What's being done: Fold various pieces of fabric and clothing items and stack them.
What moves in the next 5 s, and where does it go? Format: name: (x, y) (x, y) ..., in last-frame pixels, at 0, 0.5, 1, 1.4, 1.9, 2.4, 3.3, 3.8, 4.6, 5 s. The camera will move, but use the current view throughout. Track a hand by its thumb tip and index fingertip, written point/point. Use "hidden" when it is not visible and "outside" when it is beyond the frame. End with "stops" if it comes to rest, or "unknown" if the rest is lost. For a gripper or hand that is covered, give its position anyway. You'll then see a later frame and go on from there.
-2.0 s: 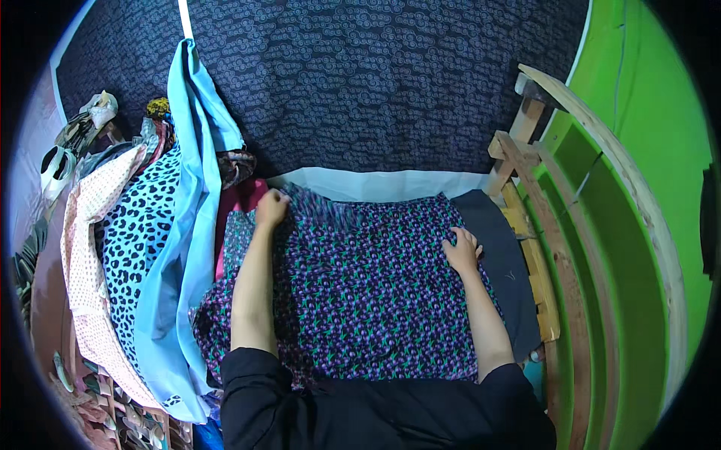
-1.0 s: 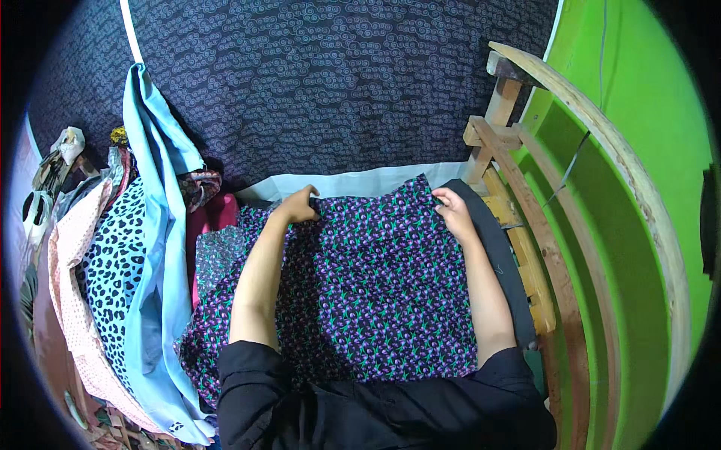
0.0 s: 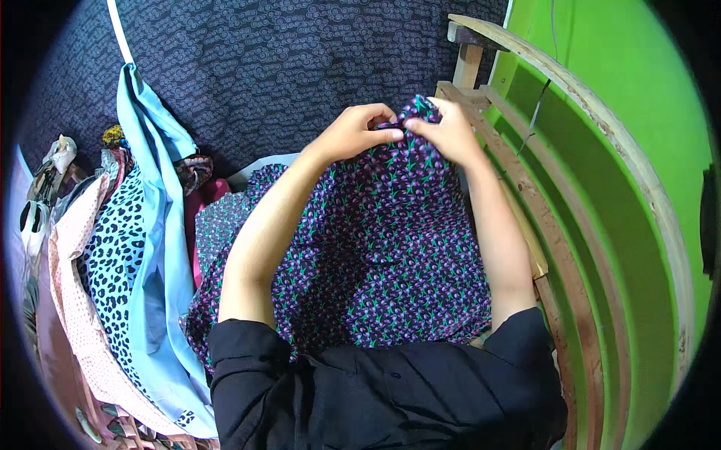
purple and green floral garment: (366, 250) (356, 242) (354, 276) (352, 307) (357, 266) (359, 248) (361, 277) (362, 314) (362, 333) (366, 328)
left hand: (399, 136)/(390, 124) (264, 183)/(261, 176) (277, 246)/(273, 210) (260, 287)/(264, 273) (246, 232)/(243, 214) (228, 118)/(229, 115) (227, 193)/(237, 162) (253, 360)/(256, 351) (282, 421)/(281, 413) (275, 331)/(266, 324)
right hand: (407, 122)/(412, 109) (485, 105)/(485, 103) (465, 188)/(457, 146) (452, 282)/(452, 257) (454, 157)/(450, 146) (459, 97)/(465, 79) (509, 175)/(504, 158) (503, 305)/(498, 291) (468, 360)/(466, 348) (472, 287)/(485, 269)

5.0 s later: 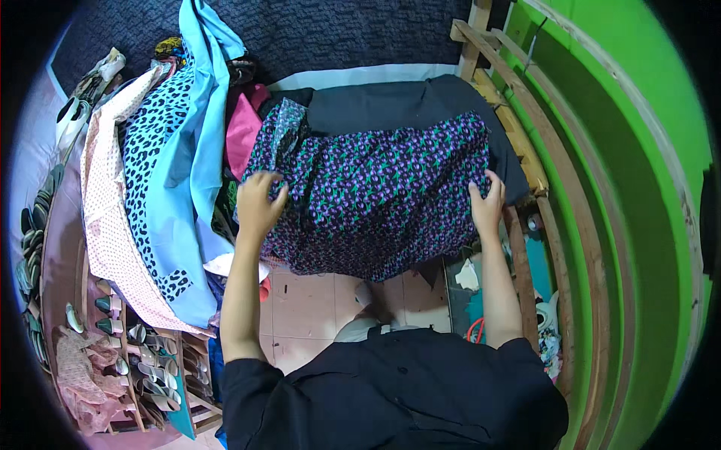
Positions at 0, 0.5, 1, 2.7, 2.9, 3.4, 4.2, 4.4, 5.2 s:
purple and green floral garment: (370, 197) (372, 204) (369, 190) (373, 191) (388, 186) (379, 144) (372, 151) (376, 145) (370, 162)
left hand: (285, 189)/(279, 181) (309, 151)/(303, 139) (264, 119)/(255, 127) (301, 140)/(269, 115) (318, 165)/(308, 157) (266, 96)/(266, 81) (294, 81)/(280, 52) (295, 97)/(289, 83) (269, 216)/(270, 224)
right hand: (474, 185)/(488, 171) (474, 138)/(498, 138) (525, 153)/(528, 156) (476, 145)/(487, 143) (478, 121)/(476, 122) (498, 97)/(495, 85) (441, 76)/(450, 56) (462, 110)/(464, 107) (480, 204)/(489, 202)

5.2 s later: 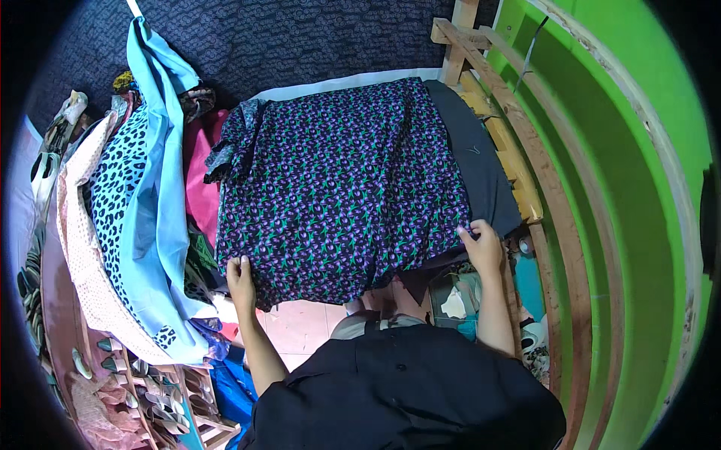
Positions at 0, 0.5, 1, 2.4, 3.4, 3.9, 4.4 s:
purple and green floral garment: (341, 191) (344, 199) (344, 199) (325, 178) (314, 173) (343, 181) (345, 194)
left hand: (243, 257)/(246, 264) (231, 275)/(215, 277) (224, 289)/(225, 297) (276, 188)/(275, 184) (132, 120)/(144, 114) (332, 221)/(336, 178) (253, 212)/(246, 203)
right hand: (464, 228)/(475, 224) (486, 245)/(492, 242) (495, 247)/(497, 250) (280, 166)/(292, 135) (312, 183)/(309, 171) (361, 164)/(362, 135) (348, 201)/(340, 156)

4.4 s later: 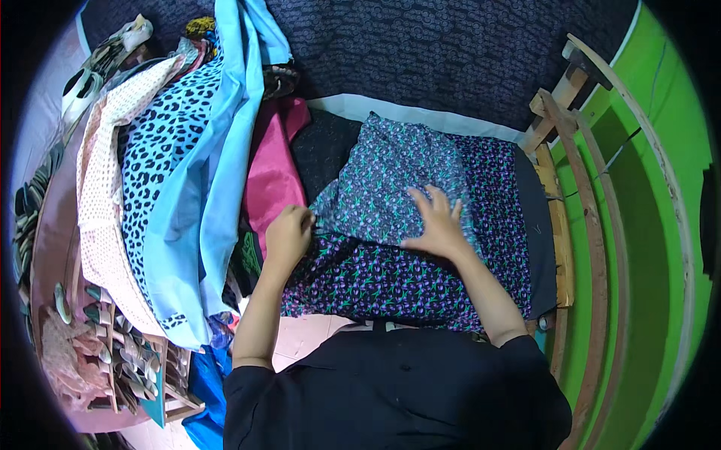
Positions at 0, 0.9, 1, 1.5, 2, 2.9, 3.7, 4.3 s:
purple and green floral garment: (408, 231) (416, 230) (420, 231) (375, 209) (375, 199) (376, 180) (375, 193) (394, 173)
left hand: (310, 218)/(305, 207) (372, 244)/(370, 211) (354, 230)/(354, 204) (269, 98)/(277, 89) (304, 85)/(298, 57) (283, 73)/(296, 59) (270, 105)/(292, 94) (290, 55)/(290, 47)
right hand: (409, 238)/(416, 192) (475, 194)/(484, 170) (472, 194)/(479, 178) (389, 101)/(381, 94) (361, 144)/(367, 138) (387, 108)/(383, 91) (396, 133)/(390, 116) (498, 115)/(489, 104)

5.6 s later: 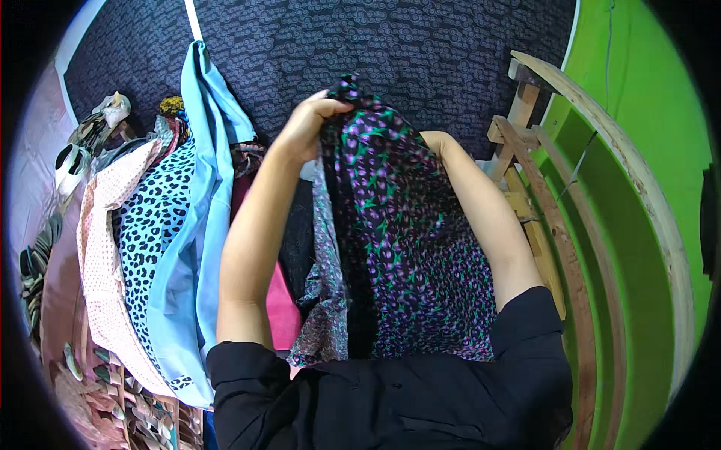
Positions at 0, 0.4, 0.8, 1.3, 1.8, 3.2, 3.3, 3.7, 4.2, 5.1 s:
purple and green floral garment: (400, 236) (384, 229) (387, 242) (357, 281) (344, 312) (346, 290) (339, 297) (340, 253) (328, 239) (322, 361)
left hand: (347, 105)/(355, 96) (287, 110)/(290, 103) (241, 131)/(246, 124) (175, 211)/(183, 191) (156, 232)/(163, 213) (191, 189)/(202, 179) (177, 182)/(188, 173) (226, 98)/(235, 94) (249, 104)/(258, 97) (158, 286)/(165, 265)
right hand: (390, 141)/(382, 152) (486, 191)/(450, 173) (506, 229)/(476, 196) (522, 211)/(505, 191) (537, 221)/(515, 200) (504, 209)/(500, 186) (506, 198)/(497, 185) (506, 199)/(489, 165) (439, 268)/(443, 231) (478, 300)/(454, 265)

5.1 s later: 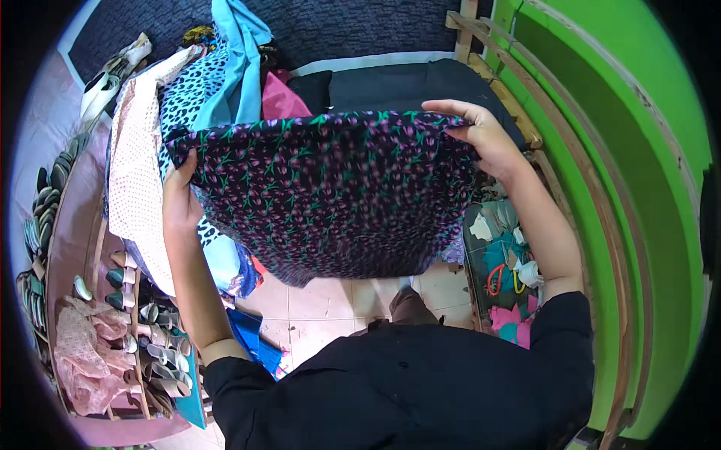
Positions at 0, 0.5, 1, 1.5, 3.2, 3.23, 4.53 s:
purple and green floral garment: (332, 191) (365, 189) (384, 99) (385, 61) (384, 177) (380, 177) (386, 181)
left hand: (193, 155)/(201, 140) (207, 119)/(225, 110) outside (230, 89)/(231, 73) (417, 146)/(412, 143) (414, 143)/(411, 143) (323, 190)/(316, 177)
right hand: (453, 136)/(429, 107) (477, 132)/(467, 102) outside (527, 113)/(516, 81) (468, 180)/(487, 173) (468, 178)/(488, 171) (385, 148)/(387, 124)

